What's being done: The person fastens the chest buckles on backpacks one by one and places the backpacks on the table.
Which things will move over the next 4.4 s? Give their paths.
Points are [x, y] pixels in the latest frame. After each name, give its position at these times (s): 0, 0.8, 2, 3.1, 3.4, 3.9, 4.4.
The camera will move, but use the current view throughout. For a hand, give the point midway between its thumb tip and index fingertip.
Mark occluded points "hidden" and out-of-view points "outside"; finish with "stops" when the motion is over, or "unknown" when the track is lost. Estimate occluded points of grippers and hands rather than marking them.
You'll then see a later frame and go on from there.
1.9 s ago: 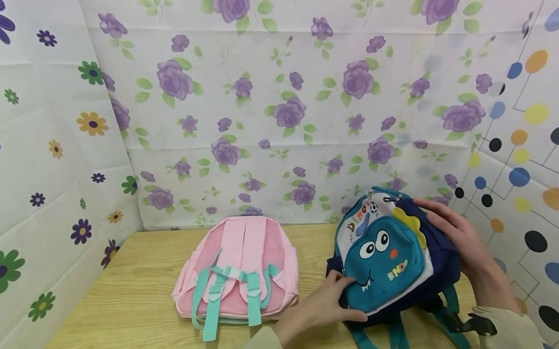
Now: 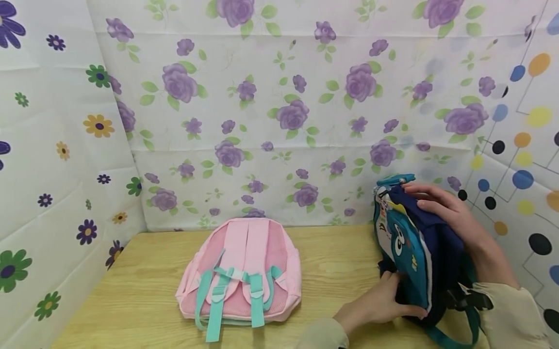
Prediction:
navy and teal dinosaur backpack: [419, 253] [416, 255] [398, 259] [369, 268] [366, 274] stops
left hand: [408, 287] [377, 254] [341, 218] [316, 235] [309, 244] [305, 255] [305, 261]
right hand: [405, 194] [396, 196] [364, 208] [340, 239] [351, 244] [371, 249] [394, 256]

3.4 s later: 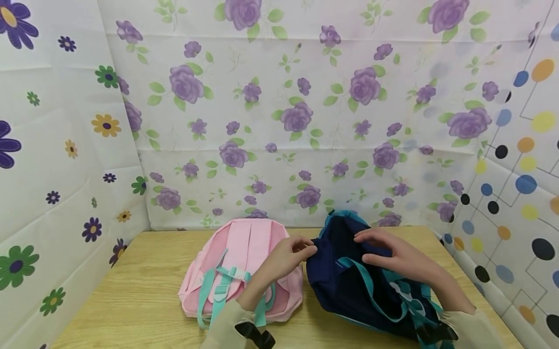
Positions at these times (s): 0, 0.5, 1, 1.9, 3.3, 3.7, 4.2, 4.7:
left hand: [312, 245] [308, 256] [307, 262] [314, 275] [364, 267] [380, 267] [394, 270] [398, 276]
right hand: [354, 245] [374, 251] [396, 259] [391, 265] [405, 261] [407, 264] stops

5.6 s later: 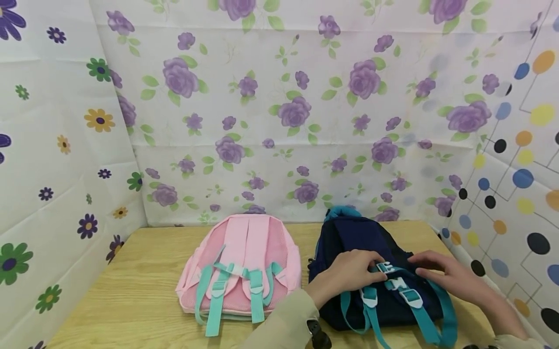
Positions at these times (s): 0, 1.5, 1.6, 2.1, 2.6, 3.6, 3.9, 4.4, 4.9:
left hand: [381, 267] [349, 273] [349, 273] [348, 273] [349, 274] [352, 264] [357, 266] [358, 265] [361, 263]
right hand: [405, 261] [386, 279] [387, 280] [387, 280] [379, 280] [375, 266] [379, 260] stops

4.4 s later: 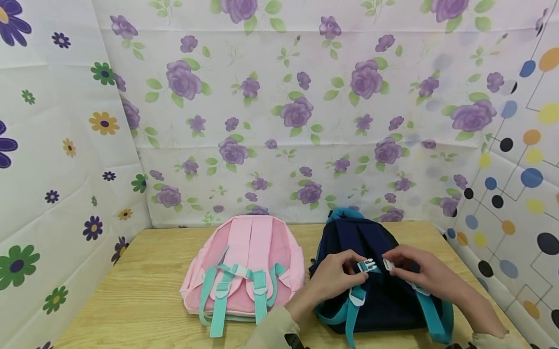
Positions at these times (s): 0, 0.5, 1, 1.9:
right hand: [381, 261] [380, 259] [377, 262] [369, 265]

